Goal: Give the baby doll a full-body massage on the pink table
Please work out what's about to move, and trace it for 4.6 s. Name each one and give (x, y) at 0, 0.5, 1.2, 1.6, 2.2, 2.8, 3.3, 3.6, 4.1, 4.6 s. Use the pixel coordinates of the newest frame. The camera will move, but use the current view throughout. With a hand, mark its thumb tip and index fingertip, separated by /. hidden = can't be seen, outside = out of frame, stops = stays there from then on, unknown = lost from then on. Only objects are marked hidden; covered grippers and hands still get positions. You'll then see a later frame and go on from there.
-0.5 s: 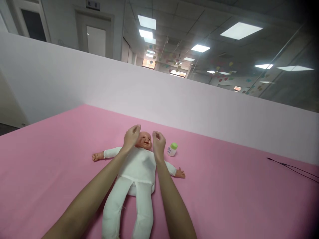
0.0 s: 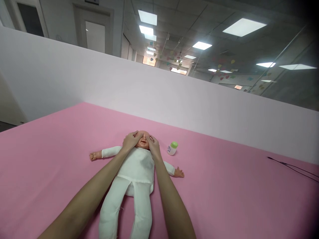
left hand: (142, 133)/(140, 132) (140, 132)/(141, 136) (142, 133)/(141, 135) (143, 139)/(143, 133) (142, 146)/(142, 130) (142, 143)/(141, 131) (139, 142)/(139, 131) (135, 146)/(134, 141) (107, 157)/(102, 155) (109, 145)/(106, 139)

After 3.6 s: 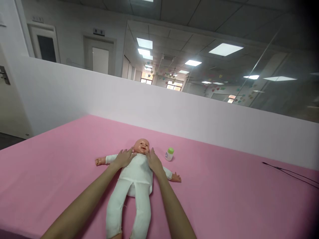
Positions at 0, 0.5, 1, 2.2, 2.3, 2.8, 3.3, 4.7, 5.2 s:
left hand: (135, 153)/(134, 149) (110, 163)/(106, 162) (113, 151)/(110, 146) (110, 148)/(108, 150) (112, 147)/(111, 148) (130, 169)/(134, 168) (110, 148)/(108, 150) (129, 170)/(134, 170) (111, 149)/(108, 152)
right hand: (146, 151)/(151, 149) (166, 167)/(169, 173) unknown

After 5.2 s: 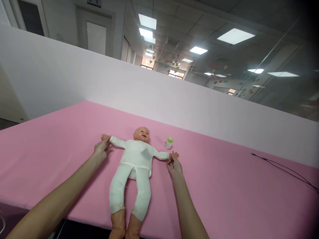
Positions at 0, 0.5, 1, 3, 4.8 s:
left hand: (113, 136)/(110, 138) (132, 157)/(137, 158) (112, 134)/(110, 138) (110, 135)/(107, 132) unknown
right hand: (171, 150)/(172, 153) (144, 164)/(143, 160) (172, 149)/(171, 151) unknown

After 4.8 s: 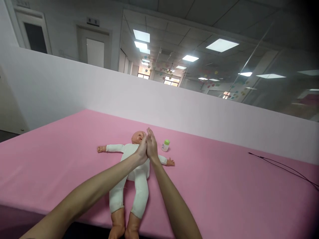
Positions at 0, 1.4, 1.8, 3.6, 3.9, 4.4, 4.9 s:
right hand: (146, 136)/(146, 129) (149, 155)/(153, 147) (157, 156)/(156, 155) (151, 141)/(151, 146) (153, 167)/(150, 163) (154, 149)/(153, 147) (151, 144)/(151, 147)

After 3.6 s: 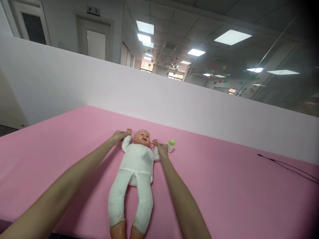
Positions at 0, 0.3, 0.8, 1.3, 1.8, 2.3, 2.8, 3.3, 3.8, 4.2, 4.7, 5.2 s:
left hand: (132, 134)/(129, 136) (118, 163)/(124, 160) (127, 145)/(128, 145) unknown
right hand: (155, 140)/(155, 145) (158, 171)/(155, 166) (159, 150)/(158, 148) (155, 144)/(155, 147) (157, 177)/(157, 172) (154, 143)/(154, 147) (160, 166)/(157, 159) (158, 156)/(156, 150) (156, 143)/(155, 147) (158, 177)/(155, 172) (157, 145)/(154, 147) (157, 149)/(155, 148)

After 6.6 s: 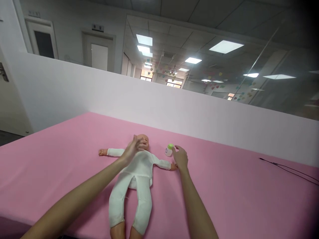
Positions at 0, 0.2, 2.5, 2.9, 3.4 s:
left hand: (137, 135)/(144, 137) (149, 136)/(160, 144) (138, 150)/(143, 148) (143, 164)/(145, 154) (137, 162)/(137, 151)
right hand: (174, 148)/(175, 146) (174, 146)/(173, 143) (140, 158)/(140, 148) (137, 164)/(135, 152) (141, 164)/(142, 155)

